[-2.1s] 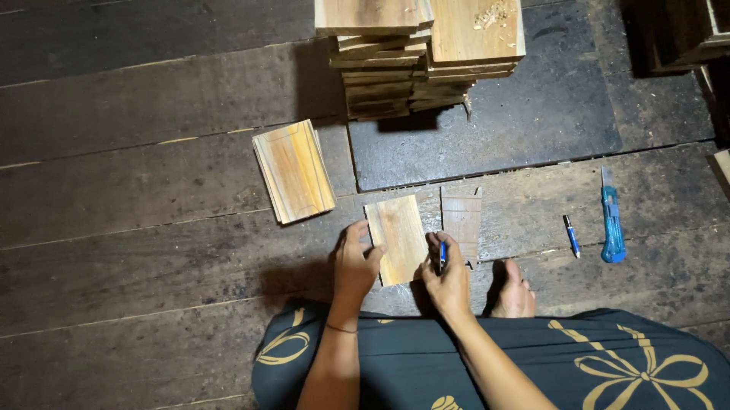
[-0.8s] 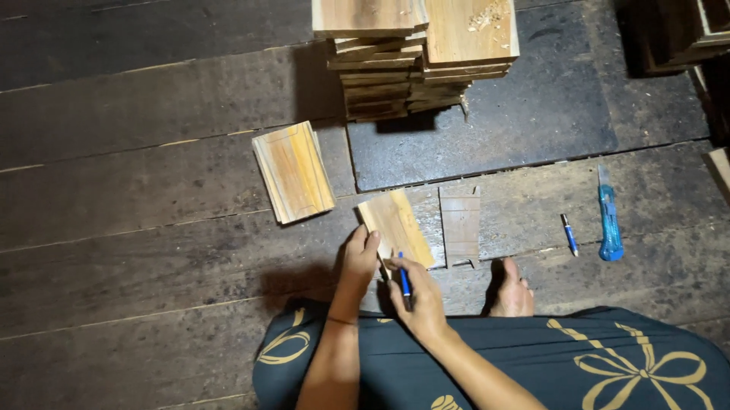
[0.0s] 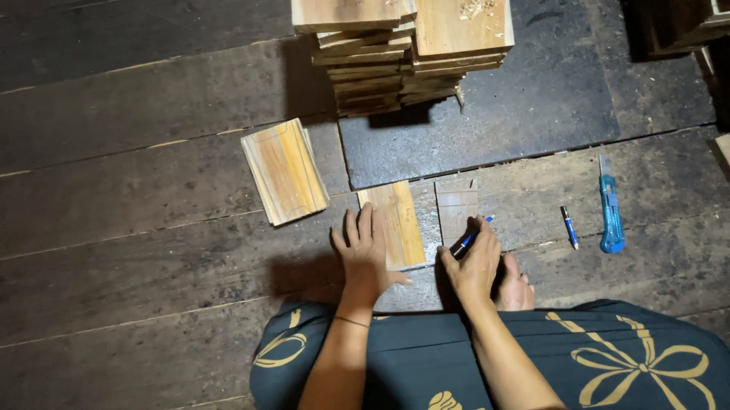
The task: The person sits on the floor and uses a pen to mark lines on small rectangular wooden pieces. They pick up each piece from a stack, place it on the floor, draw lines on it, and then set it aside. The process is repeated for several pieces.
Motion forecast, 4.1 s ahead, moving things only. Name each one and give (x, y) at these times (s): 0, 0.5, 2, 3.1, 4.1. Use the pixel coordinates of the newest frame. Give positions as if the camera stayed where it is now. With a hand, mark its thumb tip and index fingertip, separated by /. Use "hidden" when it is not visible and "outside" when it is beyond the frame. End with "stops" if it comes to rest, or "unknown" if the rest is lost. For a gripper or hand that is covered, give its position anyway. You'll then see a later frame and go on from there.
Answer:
light rectangular wooden board: (392, 225) (393, 227) (396, 232) (403, 237) (404, 243)
blue pen: (468, 240) (469, 238) (445, 223) (442, 222) hidden
left hand: (409, 287)/(377, 209) (422, 239)/(386, 197) (391, 223)/(387, 214) (395, 225)/(398, 216) (392, 235)/(387, 216)
right hand: (442, 253)/(479, 218) (440, 250)/(480, 218) (424, 228)/(440, 214) (426, 221)/(442, 210) (437, 220)/(445, 196)

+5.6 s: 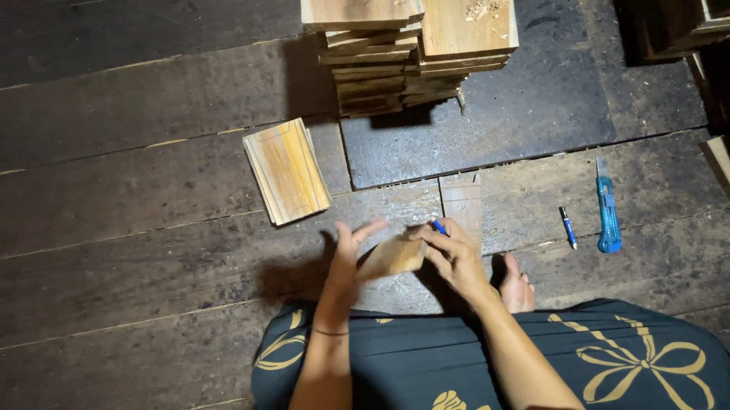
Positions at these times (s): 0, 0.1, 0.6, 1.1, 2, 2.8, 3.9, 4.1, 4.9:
light rectangular wooden board: (394, 255) (390, 237) (398, 231) (394, 229) stops
thin brown notched template: (462, 213) (462, 213) (462, 213) (462, 213) (461, 217) (393, 229) stops
blue pen: (439, 229) (439, 228) (437, 224) (435, 220) hidden (441, 249) (422, 244) (419, 242) (416, 241)
left hand: (328, 221)/(378, 221) (335, 216)/(375, 213) (380, 233)/(375, 212) (375, 231)/(363, 213) (404, 275)/(366, 211) (396, 287)/(379, 222) (406, 269)/(387, 221) stops
right hand: (415, 245)/(408, 236) (411, 244)/(409, 233) (431, 231)/(425, 217) (421, 232)/(420, 219) (445, 241)/(482, 212) (403, 265)/(419, 239) (406, 265)/(415, 230) (407, 260)/(414, 228) (407, 258)/(413, 227)

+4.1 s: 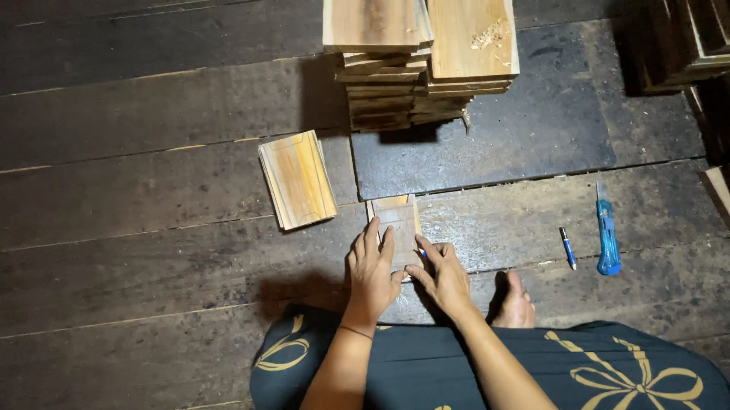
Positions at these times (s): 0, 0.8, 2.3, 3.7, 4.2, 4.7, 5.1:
blue pen: (422, 253) (420, 251) (419, 200) hidden (418, 275) (376, 241) hidden
left hand: (405, 278)/(391, 231) (407, 276)/(391, 229) (409, 271)/(401, 231) (407, 268)/(398, 227) (381, 237)/(392, 245) (394, 216)/(391, 162) (394, 221)/(395, 143)
right hand: (409, 270)/(418, 239) (410, 267)/(417, 238) (426, 213)/(421, 206) (434, 330)/(420, 326) (439, 303)/(422, 273) (386, 265)/(379, 239) (371, 246)/(376, 243)

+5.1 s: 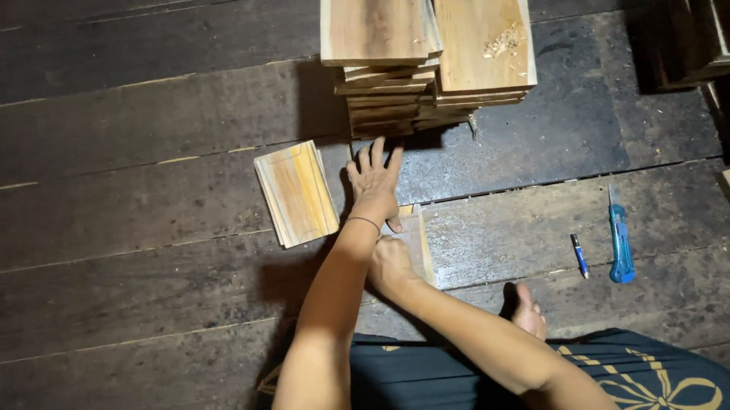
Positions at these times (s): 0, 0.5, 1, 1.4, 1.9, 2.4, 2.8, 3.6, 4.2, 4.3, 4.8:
blue pen: hidden hidden hidden (385, 268) (438, 248) (394, 216) hidden hidden (411, 298) (409, 294) (407, 292)
left hand: (398, 234)/(397, 152) (397, 237)/(409, 147) (392, 229)/(404, 146) (392, 227)/(408, 145) (395, 235)/(393, 223) (412, 281)/(393, 239) (411, 277)/(394, 249) (405, 278)/(392, 251) (407, 276)/(389, 234) stops
right hand: (374, 256)/(379, 253) (386, 330)/(383, 338) (376, 264)/(372, 265) (375, 290)/(371, 281) (445, 258)/(438, 250) (402, 224)/(398, 218) (398, 214)/(394, 213) (412, 223)/(410, 226) (420, 316)/(418, 301) (418, 317)/(414, 293) (400, 331)/(402, 325)

